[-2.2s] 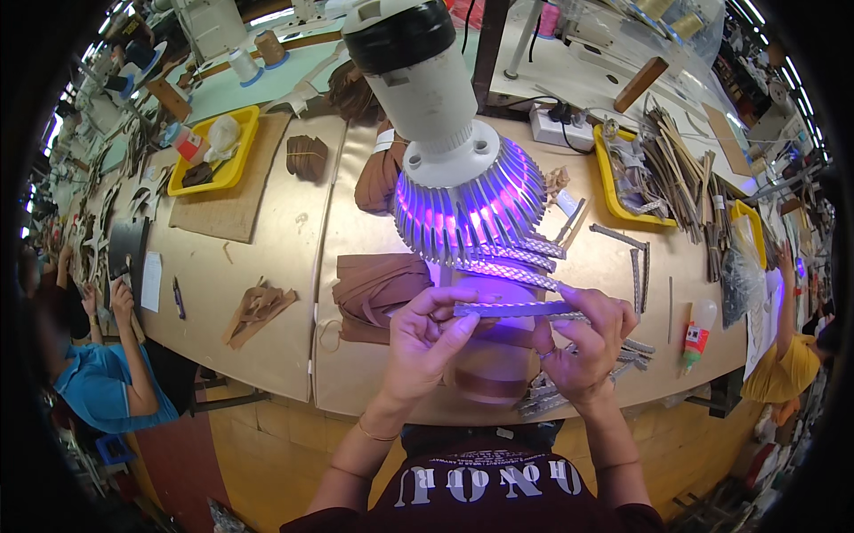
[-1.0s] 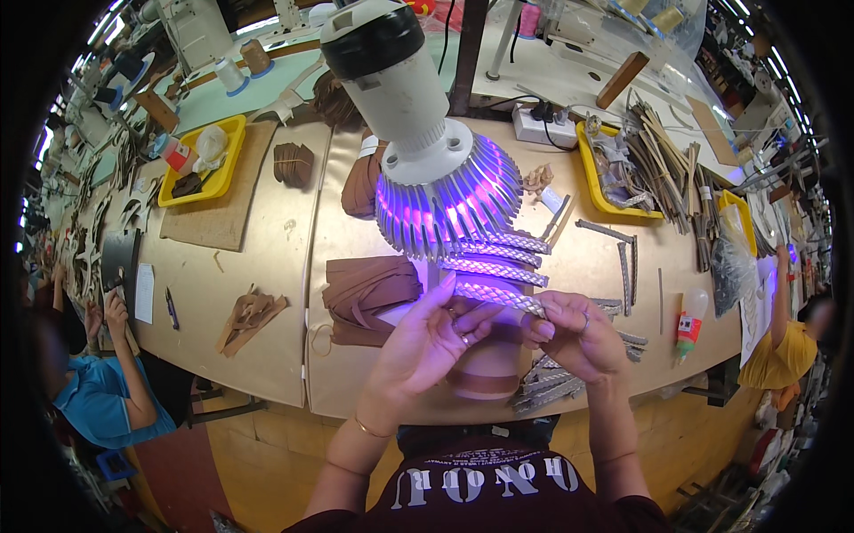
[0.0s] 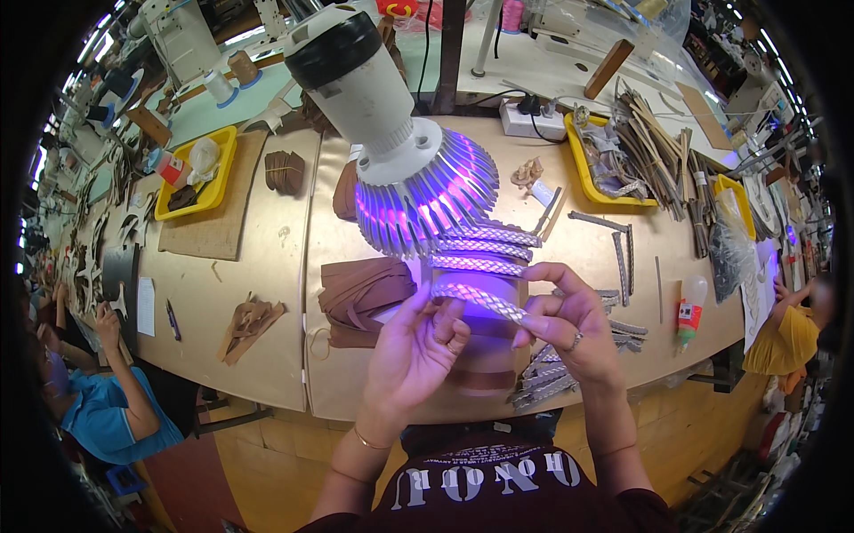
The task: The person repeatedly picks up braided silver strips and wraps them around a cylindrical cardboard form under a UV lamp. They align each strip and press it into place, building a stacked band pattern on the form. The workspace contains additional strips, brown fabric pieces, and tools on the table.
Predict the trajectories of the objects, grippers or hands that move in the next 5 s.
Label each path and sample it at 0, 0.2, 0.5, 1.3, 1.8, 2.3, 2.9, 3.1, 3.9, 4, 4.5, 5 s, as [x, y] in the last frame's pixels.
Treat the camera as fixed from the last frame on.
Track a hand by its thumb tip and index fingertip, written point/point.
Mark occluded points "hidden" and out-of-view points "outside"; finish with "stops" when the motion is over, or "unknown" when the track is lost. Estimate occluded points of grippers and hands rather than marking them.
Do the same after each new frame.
braided silver strip: [483, 298] [467, 303] [481, 318] [496, 332] [465, 341] [519, 321] [518, 322] [505, 325] [493, 337] [495, 322] stops
left hand: [404, 282]/[435, 276] [374, 284]/[460, 275] [455, 304]/[475, 285] [471, 324]/[498, 301] [463, 348]/[468, 313] [499, 320]/[524, 303] [479, 333]/[500, 316] [485, 331]/[511, 319] [454, 344]/[455, 326] [434, 340]/[432, 322] [465, 356]/[465, 334] [465, 360]/[467, 334]
right hand: [529, 323]/[519, 275] [536, 326]/[535, 281] [538, 336]/[547, 294] [547, 344]/[564, 303] [519, 377]/[536, 360] [539, 334]/[541, 328] [537, 339]/[542, 332] [554, 348]/[552, 346] [511, 350]/[510, 325] [511, 332]/[504, 311] [499, 325]/[505, 302] [494, 326]/[512, 304]

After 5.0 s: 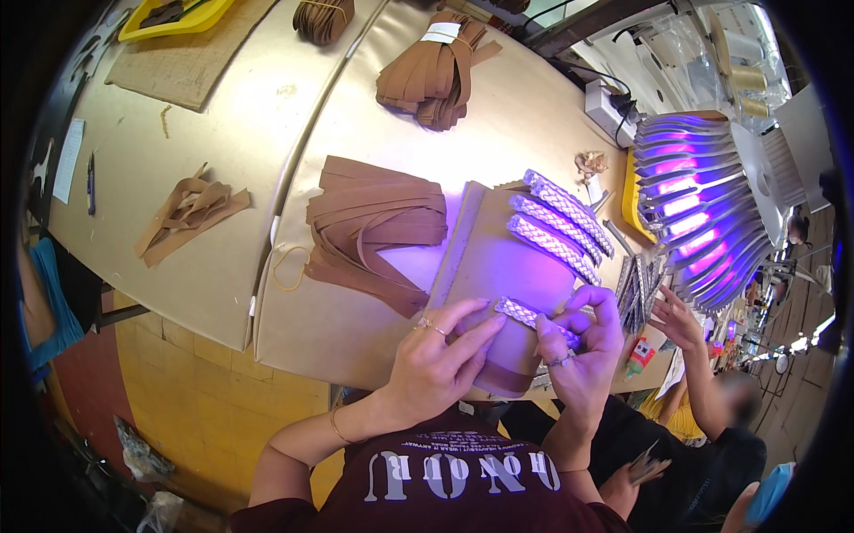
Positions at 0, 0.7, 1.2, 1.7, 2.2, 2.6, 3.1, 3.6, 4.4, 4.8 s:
braided silver strip: [534, 320] [533, 318] [536, 320] [540, 324] [534, 321] [533, 322] [519, 321] [510, 321] [541, 301] [548, 284]
left hand: [479, 340]/[502, 317] [480, 339]/[501, 317] [480, 336]/[503, 302] [462, 329]/[490, 301] [486, 353]/[512, 311] [507, 381]/[517, 313] [501, 378]/[496, 312] [503, 411]/[505, 314] [518, 368]/[514, 289] [524, 369]/[517, 282]
right hand: [540, 320]/[564, 303] [536, 319]/[565, 305] [531, 317]/[564, 308] [547, 332]/[551, 332] [531, 324]/[534, 325] [544, 326]/[529, 333] [530, 324]/[514, 328] [510, 319]/[510, 333] [548, 289]/[542, 293] [564, 278]/[550, 290]

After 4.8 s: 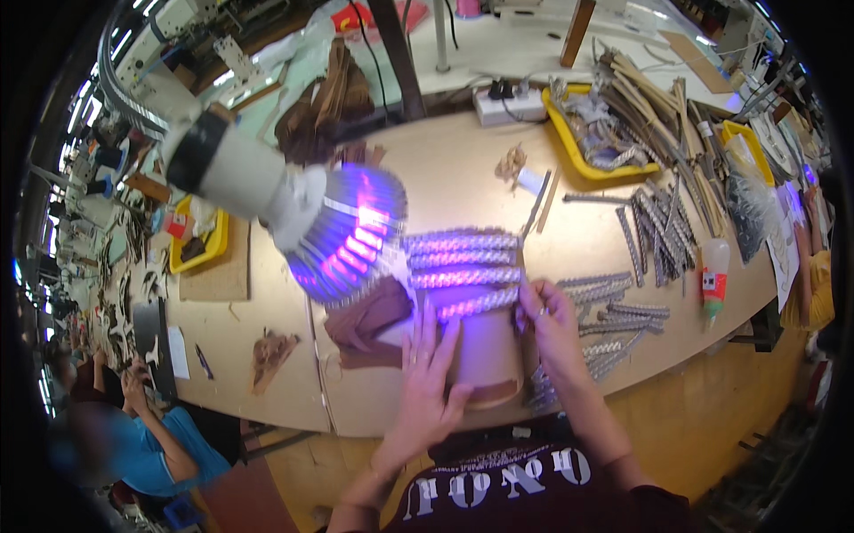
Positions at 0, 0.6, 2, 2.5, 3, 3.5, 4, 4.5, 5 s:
braided silver strip: [478, 304] [463, 293] stops
braided silver strip: hidden [572, 338] [572, 338] [553, 362] [589, 342] [577, 307] [491, 302] [445, 291] [431, 291]
brown fabric strip: [486, 393] [471, 392] [481, 344] stops
left hand: [482, 381]/[455, 315] [440, 385]/[435, 380] [445, 408]/[448, 404] [456, 405]/[456, 400] [440, 388]/[438, 381] [431, 378]/[426, 369] [442, 337]/[444, 312] [444, 329]/[446, 305] [465, 368]/[438, 325]
right hand: [522, 284]/[519, 300] [501, 393]/[516, 381] [639, 318]/[643, 310] [556, 357]/[550, 343] [559, 335]/[562, 320] [573, 271]/[558, 235] [511, 269]/[510, 241] [500, 259]/[490, 231] [472, 283]/[456, 257]

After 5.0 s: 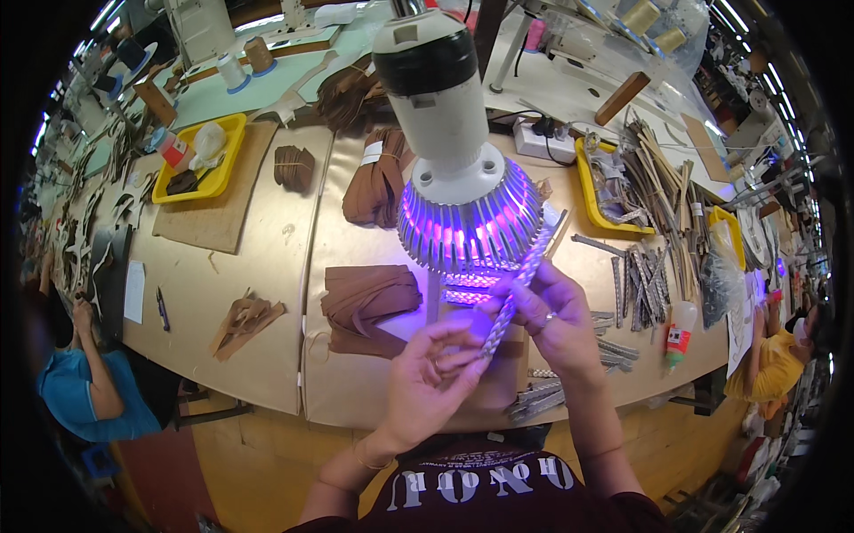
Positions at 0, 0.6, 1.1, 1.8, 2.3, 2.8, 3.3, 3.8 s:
braided silver strip: [520, 282] [504, 296] [524, 306] [432, 279] [418, 290] [585, 324] [657, 367] [665, 370]
left hand: [482, 367]/[463, 322] [465, 373]/[448, 324] [461, 338]/[448, 302] [402, 296]/[391, 280] [372, 321]/[355, 310] [452, 343]/[444, 323] [425, 343]/[423, 332] [422, 357]/[424, 347]
right hand: [515, 288]/[500, 262] [504, 291]/[502, 254] [560, 301]/[608, 260] [543, 284]/[560, 254] [532, 282]/[549, 250] [600, 348]/[602, 336] [654, 381]/[664, 385] [591, 367]/[597, 358]

